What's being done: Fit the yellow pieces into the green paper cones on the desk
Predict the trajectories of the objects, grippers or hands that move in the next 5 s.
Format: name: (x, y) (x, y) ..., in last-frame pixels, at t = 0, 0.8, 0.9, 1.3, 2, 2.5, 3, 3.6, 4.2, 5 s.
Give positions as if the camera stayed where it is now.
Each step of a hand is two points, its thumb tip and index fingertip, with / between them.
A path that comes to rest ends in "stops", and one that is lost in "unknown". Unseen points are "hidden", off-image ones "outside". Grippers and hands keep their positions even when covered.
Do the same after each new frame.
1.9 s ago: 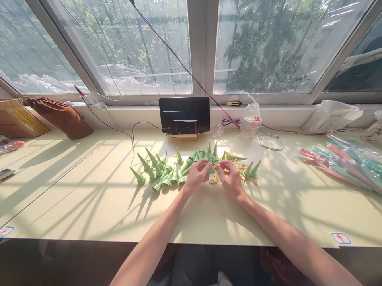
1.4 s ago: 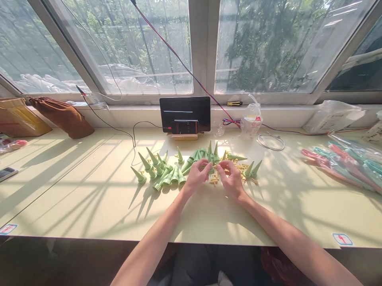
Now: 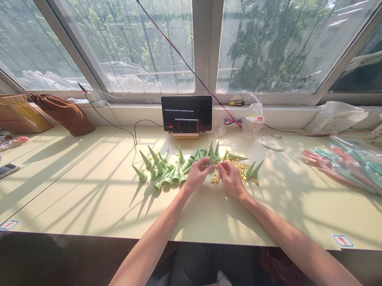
green paper cone: (212, 161) (213, 162) (212, 161) (212, 166) (212, 161) (214, 168) (210, 169) (213, 168) (218, 166) (213, 169)
right hand: (219, 165)/(220, 169) (219, 164)/(223, 174) (219, 165)/(223, 174) (217, 166)/(216, 165) (217, 166)/(221, 175) (217, 166)/(219, 173) (215, 168)/(215, 169) (216, 169)/(217, 175) (221, 164)/(224, 178) (217, 166)/(215, 164)

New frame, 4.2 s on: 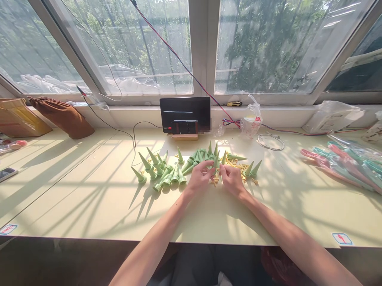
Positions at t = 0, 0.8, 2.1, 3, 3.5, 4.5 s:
left hand: (217, 168)/(216, 164) (213, 163)/(211, 166) (211, 162)/(210, 166) (212, 163)/(211, 165) (215, 167)/(216, 166) (214, 161)/(213, 171)
right hand: (220, 164)/(223, 178) (216, 166)/(214, 164) (212, 170)/(212, 168) (213, 171)/(213, 172) (218, 166)/(222, 178) (219, 165)/(217, 169)

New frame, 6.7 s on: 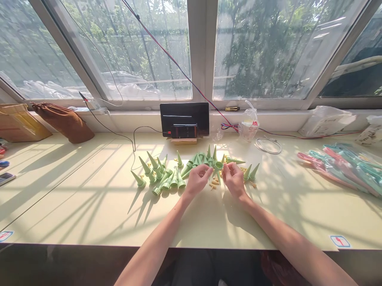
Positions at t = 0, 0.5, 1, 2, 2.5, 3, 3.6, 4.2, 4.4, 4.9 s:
green paper cone: (218, 167) (213, 174) (215, 177) (215, 173) (215, 169) (214, 175) (216, 181) (215, 174) (215, 174) (216, 171)
left hand: (214, 168)/(213, 174) (211, 166)/(214, 184) (215, 171)/(214, 184) (217, 177)/(213, 184) (216, 172)/(216, 165) (214, 168)/(214, 184) (217, 173)/(212, 187) (218, 176)/(215, 183) stops
right hand: (224, 164)/(225, 172) (220, 171)/(219, 175) (219, 170)/(221, 177) (218, 168)/(223, 176) (220, 167)/(223, 174) (218, 169)/(219, 176) (218, 170)/(221, 176) (220, 167)/(223, 175) stops

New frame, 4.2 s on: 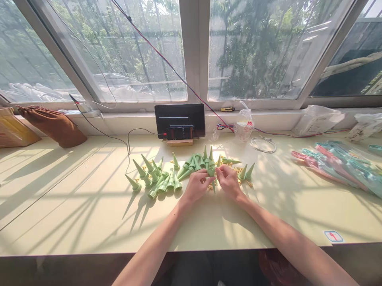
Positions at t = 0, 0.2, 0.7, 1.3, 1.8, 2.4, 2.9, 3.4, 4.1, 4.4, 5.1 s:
left hand: (214, 177)/(212, 185) (214, 177)/(213, 184) (216, 179)/(213, 183) (215, 179)/(211, 184) (214, 178)/(210, 183) (212, 178)/(213, 180) (209, 177)/(214, 173) (207, 176)/(214, 172) (212, 170)/(207, 184) (212, 170)/(208, 186) (212, 170)/(209, 187)

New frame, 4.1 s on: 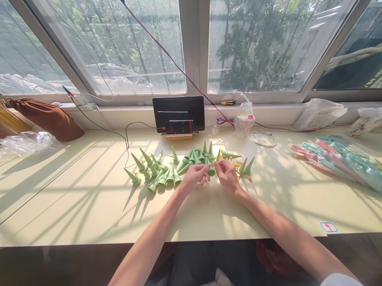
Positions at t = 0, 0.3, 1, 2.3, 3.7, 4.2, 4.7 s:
left hand: (211, 164)/(206, 178) (211, 164)/(207, 180) (211, 164)/(207, 181) (213, 166)/(208, 179) (213, 173)/(213, 171) (212, 168)/(209, 161) (214, 166)/(213, 180)

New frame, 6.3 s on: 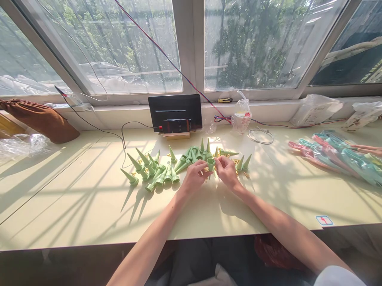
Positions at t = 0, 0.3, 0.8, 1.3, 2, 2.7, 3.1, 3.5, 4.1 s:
left hand: (214, 171)/(212, 172) (211, 170)/(213, 169) (206, 169)/(214, 163) (202, 171)/(213, 160) (207, 166)/(209, 158) (209, 168)/(210, 157) (210, 167)/(211, 158) (211, 170)/(214, 161) (208, 167)/(213, 167)

